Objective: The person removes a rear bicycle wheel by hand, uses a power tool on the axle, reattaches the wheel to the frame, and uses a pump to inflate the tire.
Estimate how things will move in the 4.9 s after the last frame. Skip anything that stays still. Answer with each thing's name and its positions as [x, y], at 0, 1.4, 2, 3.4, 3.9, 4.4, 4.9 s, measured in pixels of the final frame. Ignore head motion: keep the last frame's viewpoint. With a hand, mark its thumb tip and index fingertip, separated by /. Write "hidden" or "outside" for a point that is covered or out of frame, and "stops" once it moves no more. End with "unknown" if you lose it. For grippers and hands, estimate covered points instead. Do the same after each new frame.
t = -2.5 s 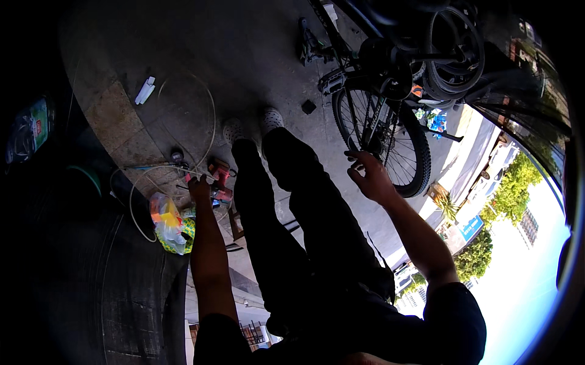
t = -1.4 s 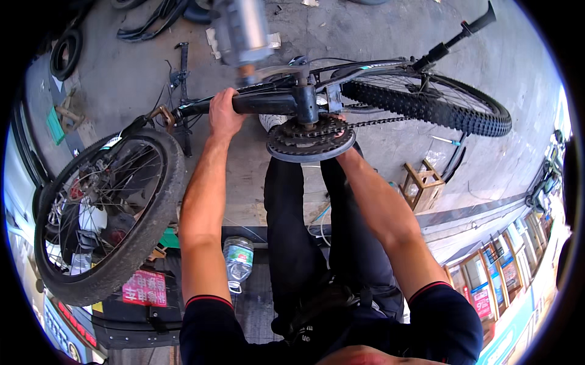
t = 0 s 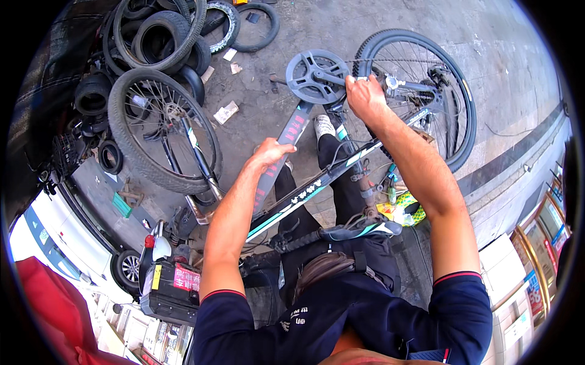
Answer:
black and white mountain bike: [306, 146] [296, 171] [277, 175] [276, 153] [283, 115] [267, 88] [293, 104]
left hand: [293, 150]/[286, 154] [307, 154]/[297, 157] [290, 120]/[282, 122] [175, 233]/[152, 232] unknown
right hand: [354, 94]/[354, 88] [329, 124]/[327, 117] [357, 180]/[339, 161] [307, 93]/[308, 76] [300, 123]/[302, 110] [294, 120]/[297, 108] [290, 119]/[293, 113]

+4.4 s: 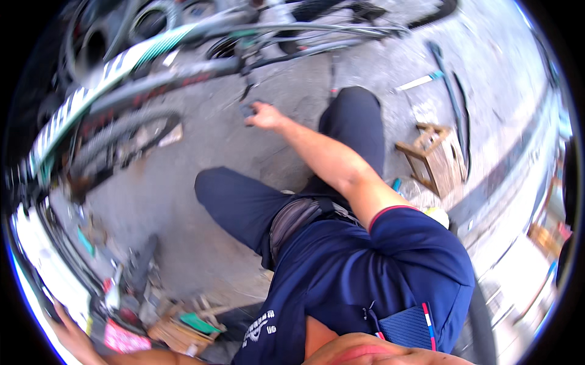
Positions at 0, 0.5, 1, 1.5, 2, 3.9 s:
black and white mountain bike: [197, 64] [211, 65] [184, 78] [168, 112] [180, 98] [170, 109]
right hand: [251, 119]/[256, 105] [244, 118]/[250, 110] [261, 119]/[272, 111] [240, 127]/[254, 113] [219, 149]/[223, 137] [292, 110]/[298, 106]

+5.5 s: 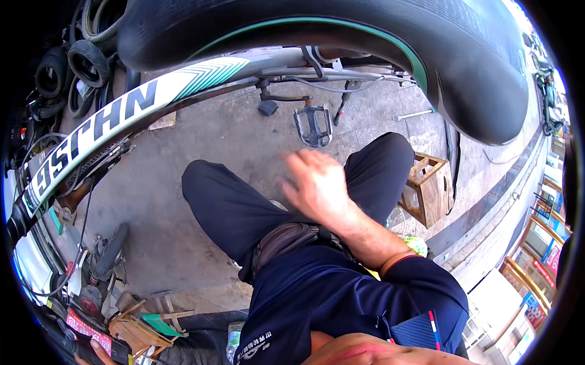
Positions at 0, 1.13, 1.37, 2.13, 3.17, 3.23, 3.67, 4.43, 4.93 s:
black and white mountain bike: [219, 78] hidden hidden [211, 76] outside outside outside outside outside
right hand: [285, 182]/[287, 159] [275, 205]/[268, 198] [275, 203]/[268, 196] [271, 195]/[265, 187] unknown

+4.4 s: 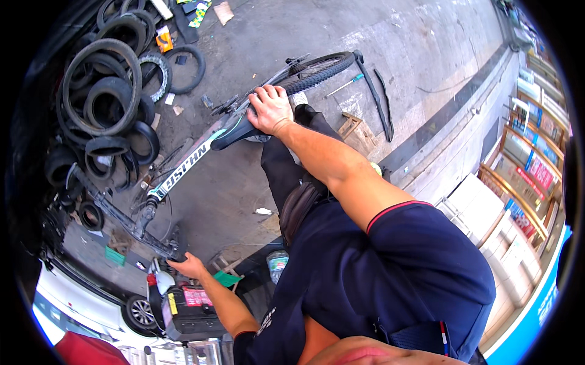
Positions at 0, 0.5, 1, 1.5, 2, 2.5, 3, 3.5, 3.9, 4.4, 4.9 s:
black and white mountain bike: [210, 141] [213, 140] [261, 112] [299, 103] [308, 106] [293, 119] [313, 101] [317, 100] [306, 110] [309, 107] [319, 93]
left hand: [184, 254]/[165, 259] [188, 250]/[168, 255] [239, 227]/[215, 234] [279, 209]/[257, 221] [298, 203]/[287, 214] [314, 184]/[304, 180] [294, 183]/[284, 175] [222, 167]/[232, 168] [248, 153]/[255, 150] [214, 159]/[226, 152] [273, 168]/[277, 170]
right hand: [250, 110]/[253, 96] [261, 95]/[264, 83] [330, 67]/[331, 54] [367, 69]/[368, 56] [382, 67]/[380, 55] [298, 164]/[301, 133] [317, 150]/[321, 123] [358, 175]/[376, 152] [359, 182]/[383, 156] stops

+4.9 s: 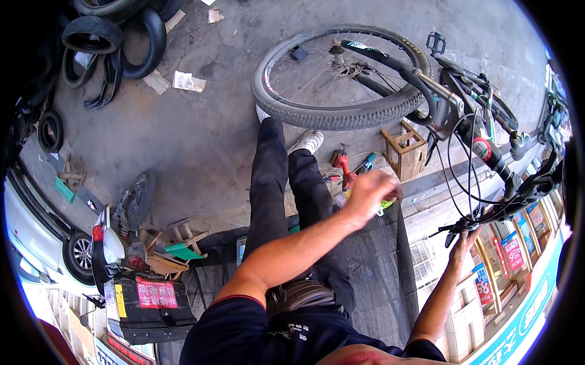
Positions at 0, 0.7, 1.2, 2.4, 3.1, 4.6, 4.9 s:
black and white mountain bike: [452, 105] [456, 110] [455, 107] [459, 112] [361, 58] [399, 6] [399, 13]
left hand: [385, 173]/[387, 177] [397, 187]/[401, 193] [272, 86]/[283, 91] [330, 133]/[333, 139] [282, 84]/[286, 81] [277, 73]/[279, 75] [281, 79]/[279, 80]
right hand: [466, 231]/[482, 213] [466, 233]/[478, 218] [466, 231]/[480, 216] [468, 216]/[485, 211] [364, 159]/[376, 157] [315, 182]/[321, 184] [334, 176]/[338, 176]

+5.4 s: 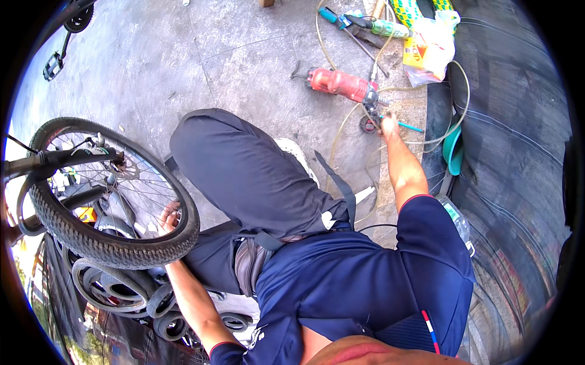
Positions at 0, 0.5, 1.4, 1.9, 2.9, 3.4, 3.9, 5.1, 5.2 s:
black and white mountain bike: [55, 162] [61, 149] [68, 119] [119, 132] [119, 123] [117, 122] [113, 131] [111, 119] [111, 119]
tire inflator with gauge and blue hose: [375, 120] [404, 120] [489, 207] [62, 281] [141, 184] [152, 195] [150, 198] [130, 170] [128, 173]
left hand: [175, 212]/[177, 205] [179, 207]/[182, 202] [158, 200]/[161, 198] [168, 194]/[169, 188] [175, 194]/[177, 183] [170, 194]/[171, 185] [159, 198]/[164, 198] [166, 186]/[167, 186] [165, 186]/[166, 186]
right hand: [383, 117]/[388, 116] [419, 105]/[421, 101] [468, 103]/[467, 109] [143, 154]/[138, 138] [151, 179]/[151, 165] [154, 167]/[161, 154] [157, 168]/[164, 153] [181, 102]/[184, 89] [179, 105]/[181, 89]

